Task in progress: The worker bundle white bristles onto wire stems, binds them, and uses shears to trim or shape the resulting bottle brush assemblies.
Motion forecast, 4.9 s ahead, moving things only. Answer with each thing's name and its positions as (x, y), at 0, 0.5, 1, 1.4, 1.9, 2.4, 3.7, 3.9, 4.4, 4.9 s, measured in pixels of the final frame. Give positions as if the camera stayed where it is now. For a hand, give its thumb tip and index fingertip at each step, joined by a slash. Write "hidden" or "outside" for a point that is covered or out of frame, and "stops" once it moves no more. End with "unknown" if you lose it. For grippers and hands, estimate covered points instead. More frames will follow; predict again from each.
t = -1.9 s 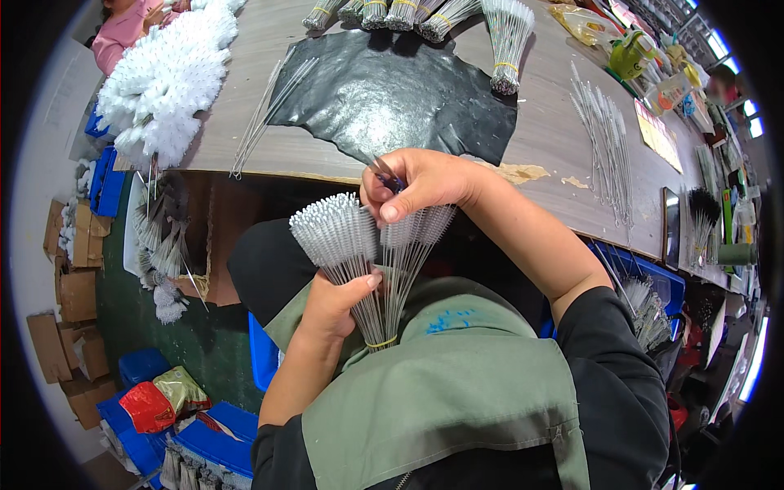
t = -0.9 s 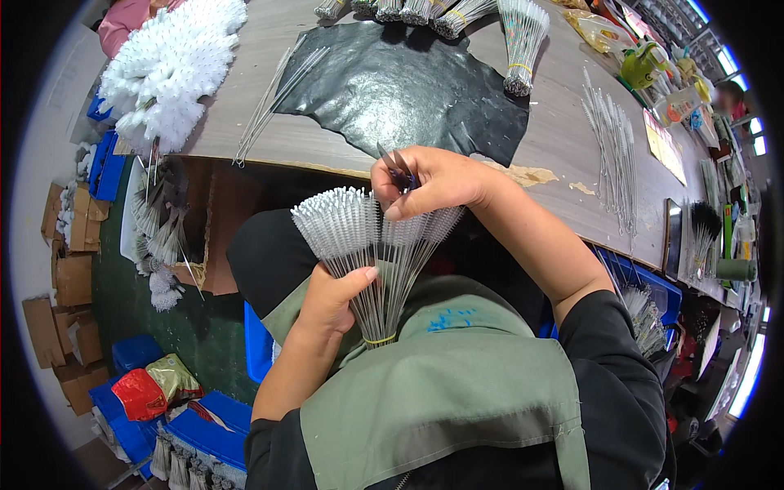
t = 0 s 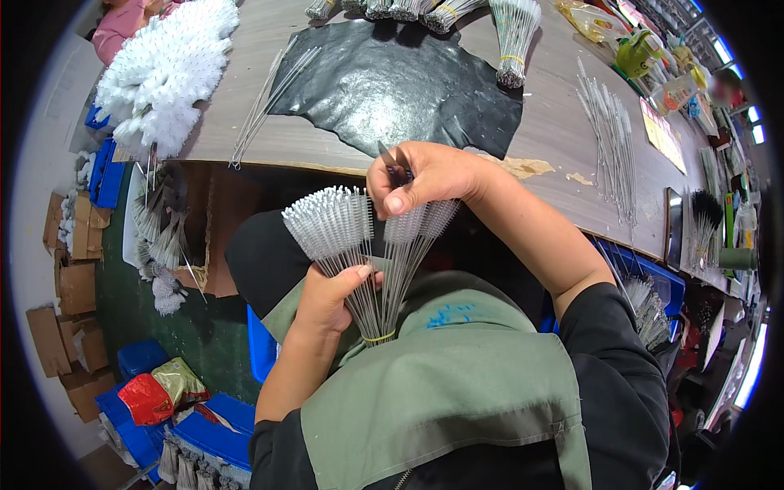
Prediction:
blue-handled thread snips: (396, 168) (383, 146) (357, 158) (371, 165) (363, 164) (360, 158) (372, 167) (372, 167) (362, 154) (373, 168)
right hand: (382, 219)/(385, 202) (369, 187)/(381, 192) (347, 202)/(360, 188) (362, 216)/(376, 192) (361, 205)/(369, 192) (365, 216)/(370, 198) (370, 220)/(362, 196) (369, 217)/(369, 196) (362, 214)/(357, 193) (365, 215)/(368, 198)

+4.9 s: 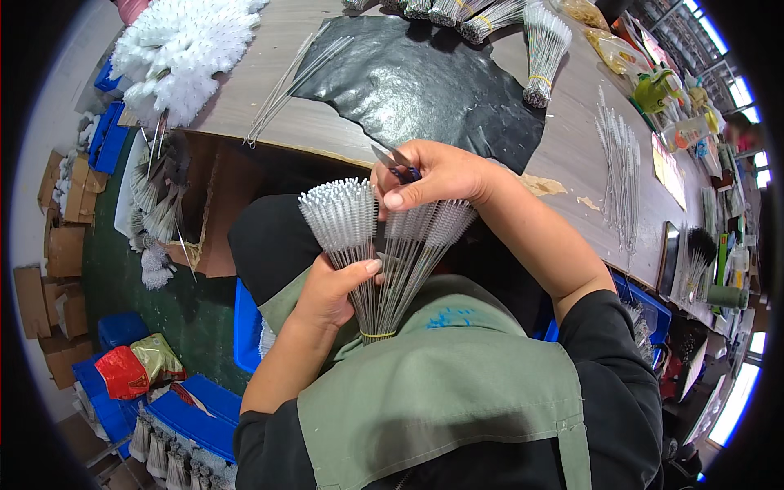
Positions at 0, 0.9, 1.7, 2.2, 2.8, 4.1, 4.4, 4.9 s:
blue-handled thread snips: (399, 167) (396, 162) (379, 160) (398, 143) (403, 167) (403, 171) (408, 167) (412, 166)
right hand: (386, 212)/(389, 196) (386, 213)/(383, 196) (367, 205)/(370, 190) (381, 160)/(373, 184) (381, 217)/(393, 192) (387, 214)/(384, 193) (388, 212)/(385, 190) (396, 213)/(393, 192)

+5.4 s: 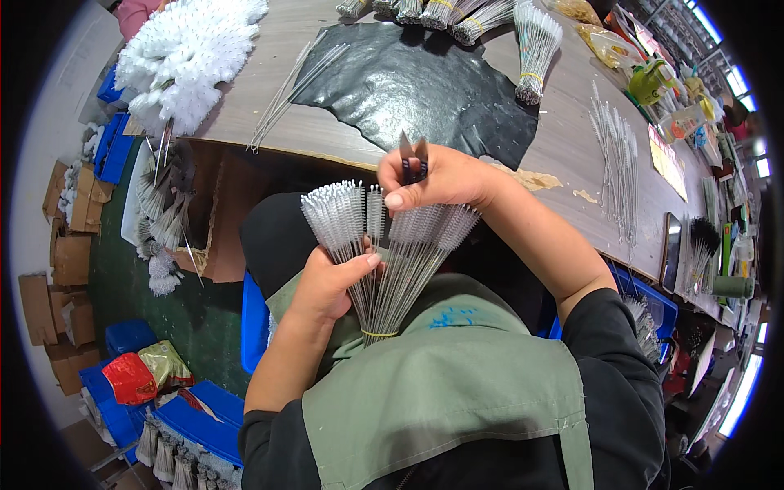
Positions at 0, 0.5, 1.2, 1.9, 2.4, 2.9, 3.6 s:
blue-handled thread snips: (414, 162) (367, 159) (392, 158) (391, 173) (395, 167) (396, 164) (387, 162)
left hand: (372, 257)/(369, 237) (379, 254)/(374, 236) (377, 250)/(378, 227) (375, 250)/(377, 228) (380, 250)/(376, 221) (375, 250)/(374, 225) (374, 249)/(377, 237)
right hand: (391, 215)/(394, 199) (352, 181)/(375, 171) (383, 211)/(392, 186) (386, 208)/(380, 191) (384, 206)/(381, 187) (380, 204)/(386, 188) (379, 185)/(384, 192)

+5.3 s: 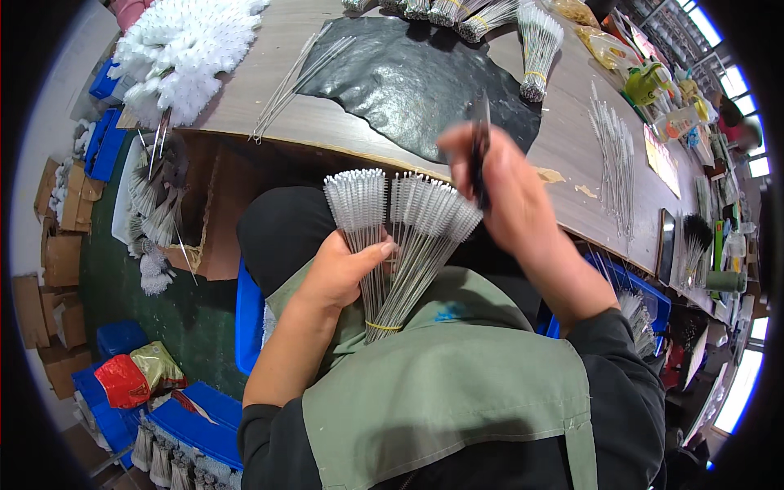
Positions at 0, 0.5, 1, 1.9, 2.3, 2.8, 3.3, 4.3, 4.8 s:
blue-handled thread snips: (479, 149) (425, 279) (421, 277) (422, 279) (470, 128) (392, 150) (411, 160) (403, 155) (417, 154)
left hand: (392, 244)/(390, 234) (391, 241)/(391, 232) (391, 241)/(390, 233) (390, 241)/(391, 232) (394, 243)/(395, 235) (385, 249)/(385, 230) (386, 253)/(379, 225) (383, 256)/(377, 232) (383, 255)/(374, 224)
right hand: (499, 149)/(443, 142) (423, 258)/(412, 291) (419, 251)/(408, 286) (420, 249)/(409, 284) (465, 135)/(431, 148) (379, 188)/(385, 182) (396, 201)/(400, 185) (399, 204)/(400, 184) (407, 201)/(406, 180)

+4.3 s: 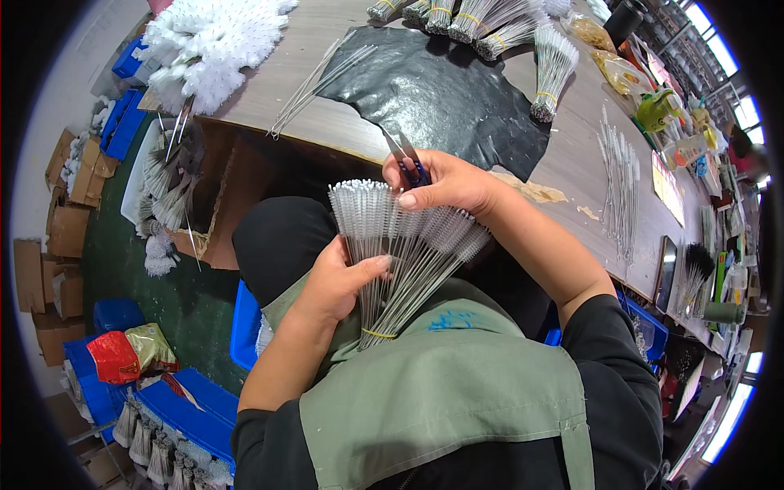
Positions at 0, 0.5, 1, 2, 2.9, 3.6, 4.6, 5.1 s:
banded bundle of white wire brushes: (396, 255) (394, 255) (393, 256) (396, 260) (398, 262) (401, 261) (409, 262) (409, 263)
blue-handled thread snips: (409, 163) (422, 163) (431, 165) (412, 154) (432, 170) (439, 176) (406, 158) (434, 167)
left hand: (383, 259)/(379, 235) (383, 257)/(378, 228) (380, 256)/(377, 231) (388, 262)/(390, 238) (391, 261)/(391, 235) (394, 265)/(391, 235) (405, 264)/(405, 243) (399, 257)/(396, 240)
right hand: (401, 209)/(405, 191) (409, 207)/(411, 187) (417, 208)/(415, 196) (395, 211)/(400, 189) (415, 219)/(414, 194) (429, 224)/(426, 203) (386, 186)/(404, 186) (413, 214)/(425, 194)

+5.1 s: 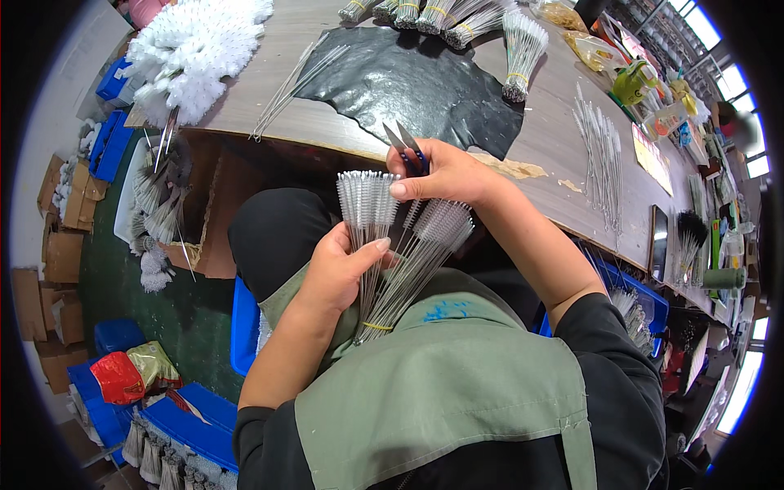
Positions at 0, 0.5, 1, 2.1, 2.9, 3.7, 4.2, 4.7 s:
blue-handled thread snips: (408, 151) (413, 148) (410, 152) (410, 157) (403, 160) (405, 160) (404, 163) (415, 165)
left hand: (382, 242)/(378, 227) (378, 239)/(374, 228) (380, 240)/(377, 231) (374, 250)/(375, 230) (386, 251)/(382, 234) (372, 241)/(374, 232) (367, 243)/(373, 237) (364, 241)/(374, 232)
right hand: (391, 197)/(402, 178) (394, 192)/(400, 181) (396, 196)/(392, 176) (395, 201)/(391, 184) (398, 200)/(382, 180) (397, 206)/(378, 181) (399, 206)/(379, 177) (400, 203)/(387, 184)

